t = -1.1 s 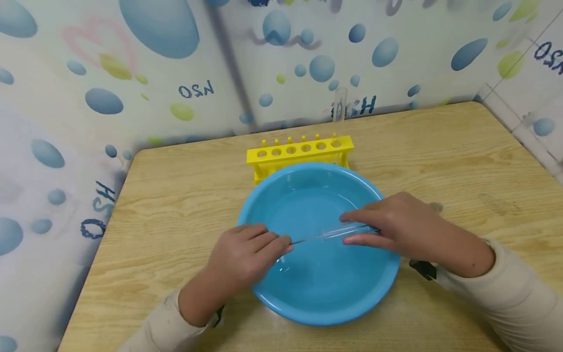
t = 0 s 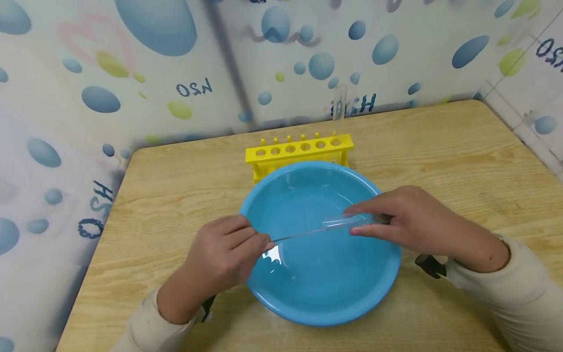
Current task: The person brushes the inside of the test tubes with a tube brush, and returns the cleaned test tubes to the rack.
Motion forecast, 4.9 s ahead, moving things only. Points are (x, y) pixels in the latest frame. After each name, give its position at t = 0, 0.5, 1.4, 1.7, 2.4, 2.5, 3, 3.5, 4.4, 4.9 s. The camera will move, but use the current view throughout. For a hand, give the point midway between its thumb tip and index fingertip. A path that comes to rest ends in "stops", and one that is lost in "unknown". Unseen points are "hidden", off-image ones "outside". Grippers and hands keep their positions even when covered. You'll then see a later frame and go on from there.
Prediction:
clear glass test tube: (353, 221) (355, 208) (365, 213) (364, 205) (365, 206) (365, 204) (366, 203) (368, 197) (377, 201) (387, 184)
wire-handled tube brush: (302, 235) (302, 219) (294, 224) (294, 221) (296, 220) (294, 220) (287, 217) (278, 215) (271, 221) (259, 224)
left hand: (266, 245) (248, 236) (227, 241) (226, 243) (228, 239) (226, 241) (217, 239) (207, 242) (197, 245) (189, 243)
right hand: (343, 226) (345, 210) (355, 221) (355, 213) (360, 215) (361, 210) (361, 211) (366, 201) (373, 209) (380, 189)

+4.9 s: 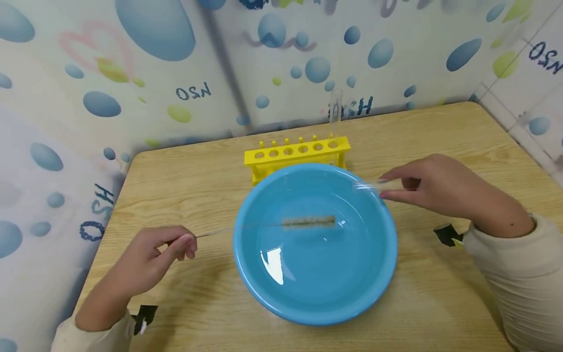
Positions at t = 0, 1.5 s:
clear glass test tube: (383, 186) (301, 103)
wire-handled tube brush: (258, 226) (276, 223)
left hand: (188, 245) (227, 234)
right hand: (376, 191) (288, 112)

